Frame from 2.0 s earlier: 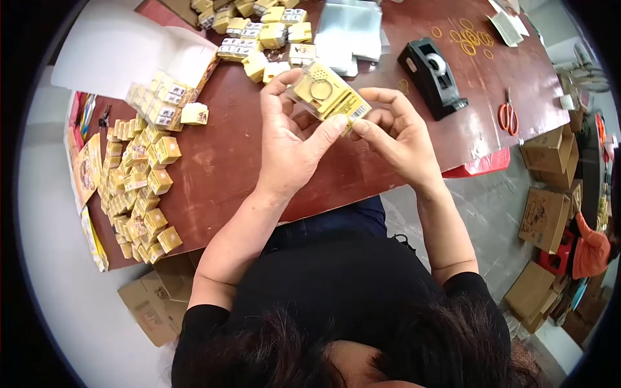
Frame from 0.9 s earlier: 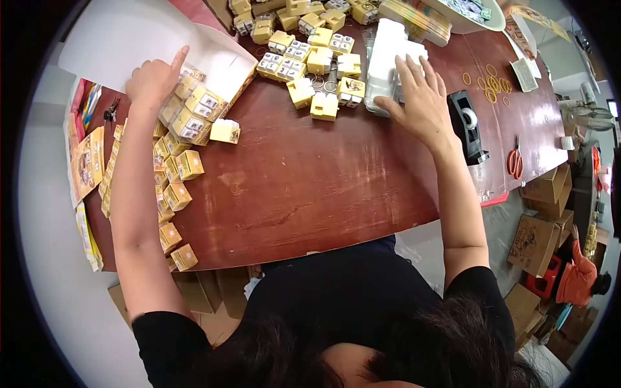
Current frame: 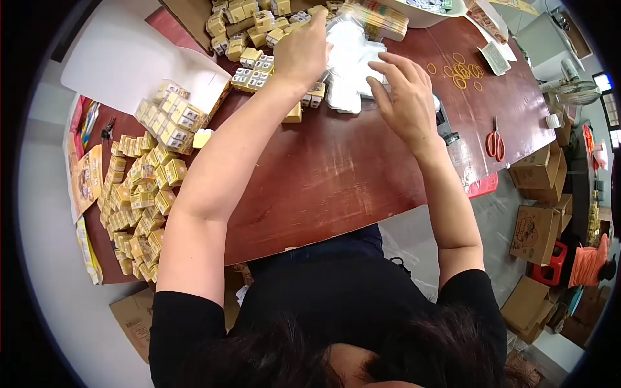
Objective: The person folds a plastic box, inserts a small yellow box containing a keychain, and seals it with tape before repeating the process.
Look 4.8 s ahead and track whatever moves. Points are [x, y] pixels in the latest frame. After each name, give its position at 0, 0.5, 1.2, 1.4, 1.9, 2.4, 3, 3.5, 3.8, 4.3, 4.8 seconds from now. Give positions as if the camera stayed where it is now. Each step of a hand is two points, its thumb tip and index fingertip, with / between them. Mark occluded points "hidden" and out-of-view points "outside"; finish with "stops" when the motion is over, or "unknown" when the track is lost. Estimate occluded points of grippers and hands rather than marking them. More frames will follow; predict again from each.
clear plastic folding box: [342, 39] [309, 163] [262, 190] [274, 241] [260, 271] [242, 279] [233, 287] [190, 270] [180, 238] [186, 249] [199, 231]
clear plastic folding box: [343, 47] [306, 180] stops
small yellow cardboard box: [176, 172] [176, 172] [176, 172] [176, 172] [176, 172] [176, 172] [176, 172] [179, 178] [191, 213] [203, 228] [205, 228]
left hand: [333, 45]/[319, 15] [302, 158]/[300, 149] [275, 216]/[250, 182] [285, 257]/[264, 219] [247, 261]/[251, 250] [228, 266]/[228, 262] [224, 282]/[225, 272] [170, 271]/[167, 263] [161, 259]/[162, 240] [167, 261]/[166, 238] [196, 243]/[192, 226]
right hand: [373, 81]/[375, 67] [318, 152]/[320, 110] [269, 206]/[282, 151] [281, 247]/[274, 215] [264, 262]/[253, 247] [236, 264]/[239, 254] [229, 278]/[230, 270] [182, 184]/[167, 168] [200, 224]/[171, 211] [214, 234]/[186, 217] [198, 249]/[188, 217]

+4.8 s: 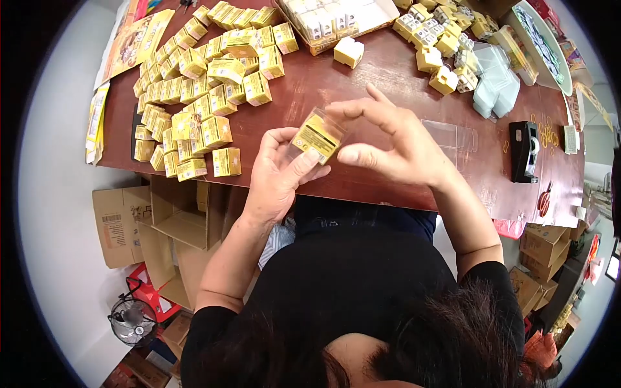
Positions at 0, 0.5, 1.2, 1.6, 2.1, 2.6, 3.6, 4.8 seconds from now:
clear plastic folding box: [316, 138] [301, 125] [348, 160] [360, 177] [370, 179] [393, 170] [391, 231] [428, 221]
small yellow cardboard box: [316, 139] [296, 135] [342, 159] [354, 178] [364, 185] [385, 185] [384, 245] [416, 231]
yellow cube keychain: [348, 51] [356, 69] [387, 121] [405, 127] [389, 147] [411, 162] [392, 227] [429, 207]
left hand: [311, 151]/[302, 129] [291, 145]/[281, 117] [334, 174]/[332, 133] [339, 198]/[369, 141] [348, 209]/[357, 142] [376, 210]/[376, 112] [381, 245]/[390, 219] [422, 218]/[423, 207]
right hand: [339, 159]/[337, 114] [350, 72]/[361, 58] [404, 132]/[385, 95] [423, 135]/[398, 105] [415, 146]/[380, 119] [417, 199]/[433, 135] [399, 240]/[406, 211] [430, 226]/[434, 214]

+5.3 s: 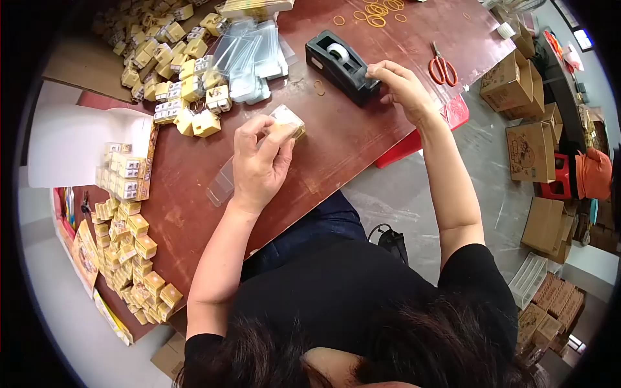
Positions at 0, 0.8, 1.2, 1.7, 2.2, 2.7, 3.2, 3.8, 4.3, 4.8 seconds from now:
clear plastic folding box: [286, 124] [288, 125] [286, 125] [288, 126] [288, 125] [269, 120] [263, 132] [83, 129] [86, 155] [104, 162]
small yellow cardboard box: [294, 131] [296, 132] [293, 130] [297, 133] [297, 132] [284, 126] [280, 138] [92, 127] [97, 157] hidden
yellow cube keychain: [283, 120] [286, 123] [284, 122] [285, 122] [285, 121] [257, 114] [249, 126] [80, 129] [80, 152] [103, 161]
left hand: [290, 141]/[292, 128] [286, 143]/[279, 128] [285, 147]/[287, 131] [287, 146]/[291, 131] [288, 147]/[293, 133] [253, 122]/[242, 108] [244, 136]/[232, 115] [94, 118]/[79, 122] [88, 137]/[76, 162] [91, 147]/[93, 161]
right hand: [370, 69]/[368, 75] [337, 124]/[332, 106] [302, 139]/[303, 100] [378, 74]/[390, 55] [377, 84]/[373, 85] [371, 104]/[369, 97] [292, 143]/[293, 119] [195, 145]/[194, 123] [87, 127]/[104, 135] [89, 136]/[108, 143]

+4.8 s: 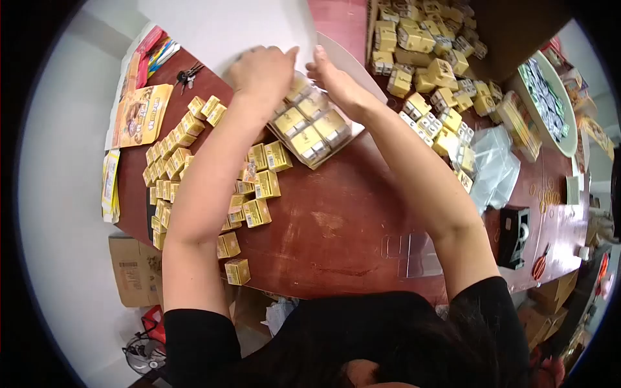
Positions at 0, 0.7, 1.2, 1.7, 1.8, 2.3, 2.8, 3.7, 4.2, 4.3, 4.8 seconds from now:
clear plastic folding box: hidden [498, 163] [524, 198] [430, 277] [434, 288] [418, 287] [409, 293] [393, 313] [390, 312] [388, 315] [386, 321]
left hand: [294, 51]/[271, 62] [471, 149]/[471, 113] [498, 199]/[508, 178] [408, 262]/[459, 252] [437, 292]/[458, 254] [417, 288]/[419, 258] [412, 296]/[400, 251] [391, 308]/[392, 270] [392, 304]/[391, 289] [386, 309]/[388, 299] [387, 306]/[386, 298]
right hand: [320, 45]/[308, 67] [502, 168]/[523, 150] [525, 217]/[549, 197] [445, 280]/[457, 261] [446, 293]/[462, 274] [427, 281]/[444, 266] [415, 299]/[435, 265] [400, 315]/[412, 275] [401, 310]/[400, 289] [397, 313]/[396, 296] [391, 312]/[394, 302]

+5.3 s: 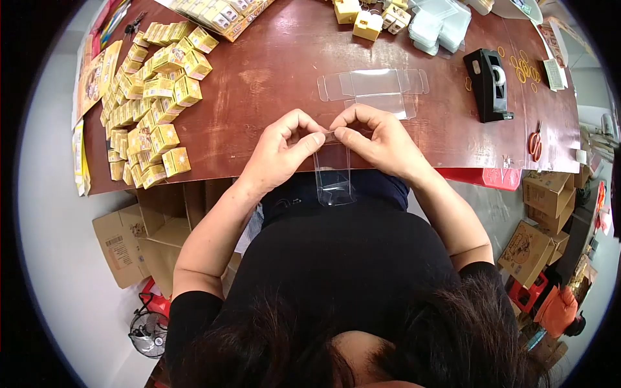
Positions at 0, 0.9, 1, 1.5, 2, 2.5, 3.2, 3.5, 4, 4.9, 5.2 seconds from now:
clear plastic folding box: [333, 170] [320, 174] [313, 173] [268, 82] [277, 102] [305, 118] [302, 117] [317, 113] [339, 178] [237, 151] [219, 149]
yellow cube keychain: [368, 25] [366, 25] [357, 36] [349, 61] [368, 52] [333, 85] [331, 79] [319, 103] [338, 184] [236, 143] [218, 137]
left hand: [322, 136]/[320, 137] [299, 184]/[297, 158] [296, 189]/[302, 156] [260, 109]/[254, 81] [259, 111]/[259, 89] [287, 120]/[292, 92] [288, 129]/[289, 93] [300, 145]/[308, 99] [334, 189]/[331, 145] [223, 127]/[245, 136] [202, 118]/[227, 130]
right hand: [339, 135]/[337, 131] [365, 32]/[373, 9] [361, 42]/[356, 22] [342, 59]/[364, 41] [366, 61]/[360, 29] [359, 88]/[326, 55] [362, 82]/[331, 55] [367, 82]/[323, 57] [345, 175]/[349, 143] [213, 66]/[215, 35] [195, 76]/[191, 53]

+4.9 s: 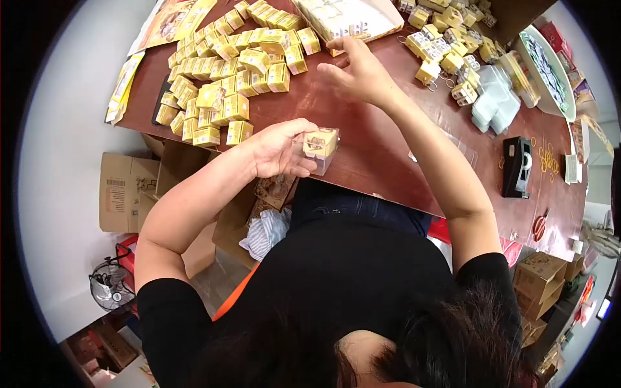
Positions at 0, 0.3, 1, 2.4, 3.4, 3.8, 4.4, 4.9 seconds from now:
clear plastic folding box: [316, 150] [306, 140] [341, 129] [367, 131] [378, 133] [369, 138] [374, 152] [374, 136]
yellow cube keychain: [320, 143] [313, 127] [360, 122] hidden hidden [471, 113] stops
small yellow cardboard box: [296, 60] [291, 58] [417, 108] [410, 93] [417, 120] [410, 125] [408, 139] [409, 122]
left hand: [315, 124]/[327, 140] [306, 107]/[317, 128] [355, 114]/[357, 106] [375, 117]/[378, 103] [385, 118]/[389, 98] [369, 123]/[393, 104] [377, 144]/[395, 110] [383, 128]/[391, 101]
right hand: [323, 69]/[333, 44] [291, 69]/[296, 47] [397, 110]/[410, 86] [415, 112]/[426, 84] [427, 140]/[428, 106] [421, 142]/[421, 109] [425, 156]/[416, 124] [415, 146]/[415, 112]

